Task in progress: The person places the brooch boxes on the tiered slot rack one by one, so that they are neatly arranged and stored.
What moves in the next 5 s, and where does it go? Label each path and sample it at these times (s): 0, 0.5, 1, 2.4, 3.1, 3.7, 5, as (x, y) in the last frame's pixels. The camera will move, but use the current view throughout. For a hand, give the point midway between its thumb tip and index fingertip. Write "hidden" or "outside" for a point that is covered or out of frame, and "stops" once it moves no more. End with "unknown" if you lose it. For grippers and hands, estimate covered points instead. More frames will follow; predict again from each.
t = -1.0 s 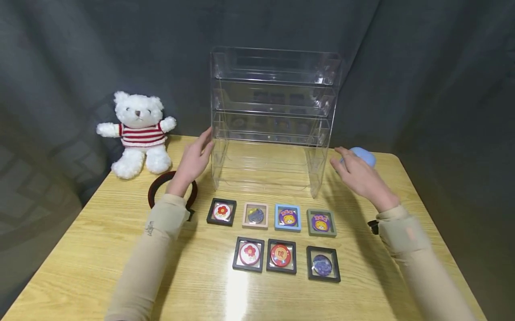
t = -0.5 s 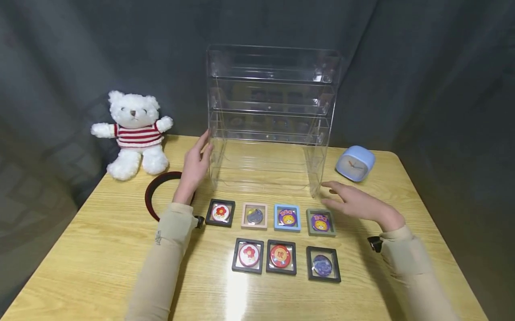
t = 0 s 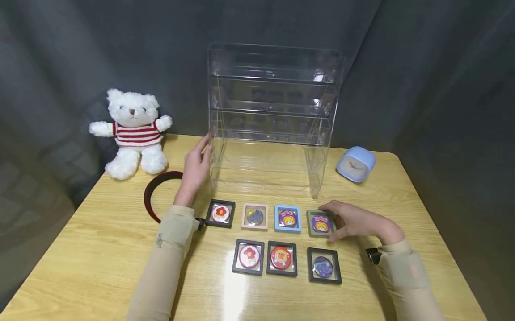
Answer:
green brooch box with purple cartoon badge: (320, 224) (320, 225) (322, 223) (322, 165) (316, 137) (309, 144) (303, 157)
right hand: (328, 228) (326, 231) (328, 221) (337, 159) (332, 132) (323, 140) (317, 152)

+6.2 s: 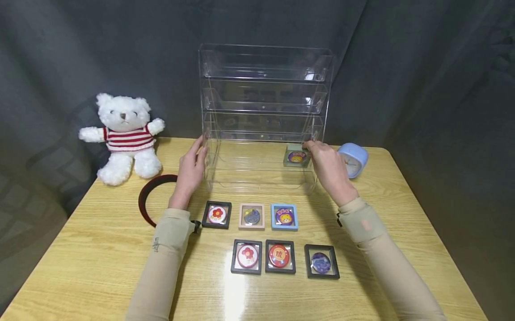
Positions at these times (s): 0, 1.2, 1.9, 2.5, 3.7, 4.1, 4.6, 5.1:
right hand: (312, 148) (311, 171) (294, 202) (294, 220) (298, 220) (300, 217) (302, 212) (301, 211)

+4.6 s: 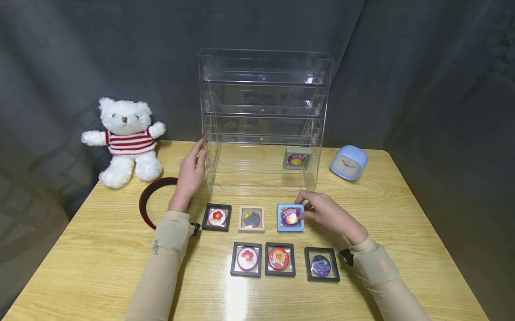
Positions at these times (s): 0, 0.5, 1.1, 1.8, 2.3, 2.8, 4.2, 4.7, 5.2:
light blue brooch box with purple cartoon badge: (291, 218) (290, 218) (289, 216) (289, 213) (285, 202) (283, 190) (272, 152) (275, 153) (274, 156)
right hand: (301, 215) (300, 213) (301, 211) (300, 207) (298, 196) (296, 185) (288, 149) (289, 150) (287, 153)

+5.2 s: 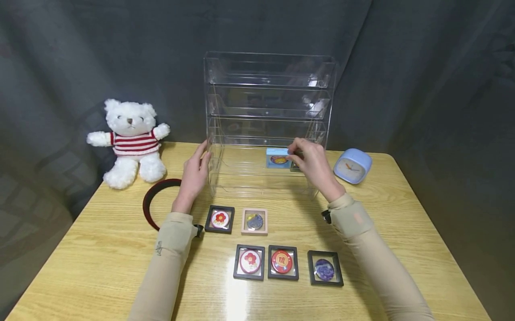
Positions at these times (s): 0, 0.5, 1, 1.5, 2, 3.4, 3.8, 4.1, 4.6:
right hand: (291, 155) (286, 155) (287, 155) (289, 154) (291, 153) (303, 171) (308, 185) (313, 199) (318, 220)

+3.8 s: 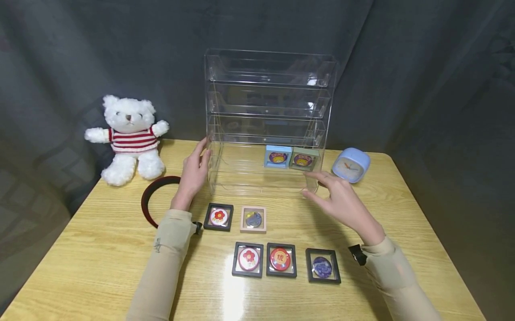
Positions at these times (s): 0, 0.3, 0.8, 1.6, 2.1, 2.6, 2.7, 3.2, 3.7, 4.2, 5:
black brooch box with dark blue badge: (323, 266) (323, 266) (323, 266) (323, 266) (323, 266) (323, 266) (323, 266) (323, 266) (321, 266) (319, 260) (316, 254)
right hand: (307, 183) (312, 197) (316, 219) (322, 248) (327, 259) (327, 268) (327, 270) (329, 274) (327, 274) (324, 265) (322, 248)

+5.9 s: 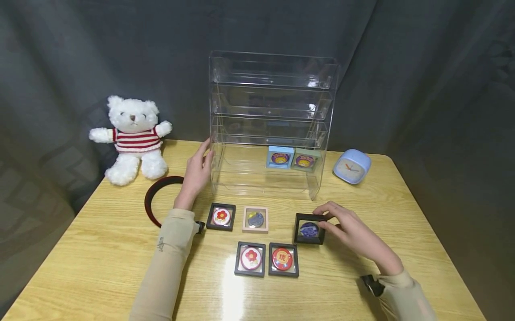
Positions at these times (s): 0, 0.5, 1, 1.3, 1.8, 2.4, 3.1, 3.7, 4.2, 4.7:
black brooch box with dark blue badge: (310, 229) (300, 211) (293, 192) (288, 185) (279, 174) (266, 161) (257, 152) (255, 151) (256, 153) (256, 156)
right hand: (320, 222) (311, 204) (304, 186) (299, 178) (291, 168) (280, 158) (270, 149) (267, 149) (267, 152) (265, 154)

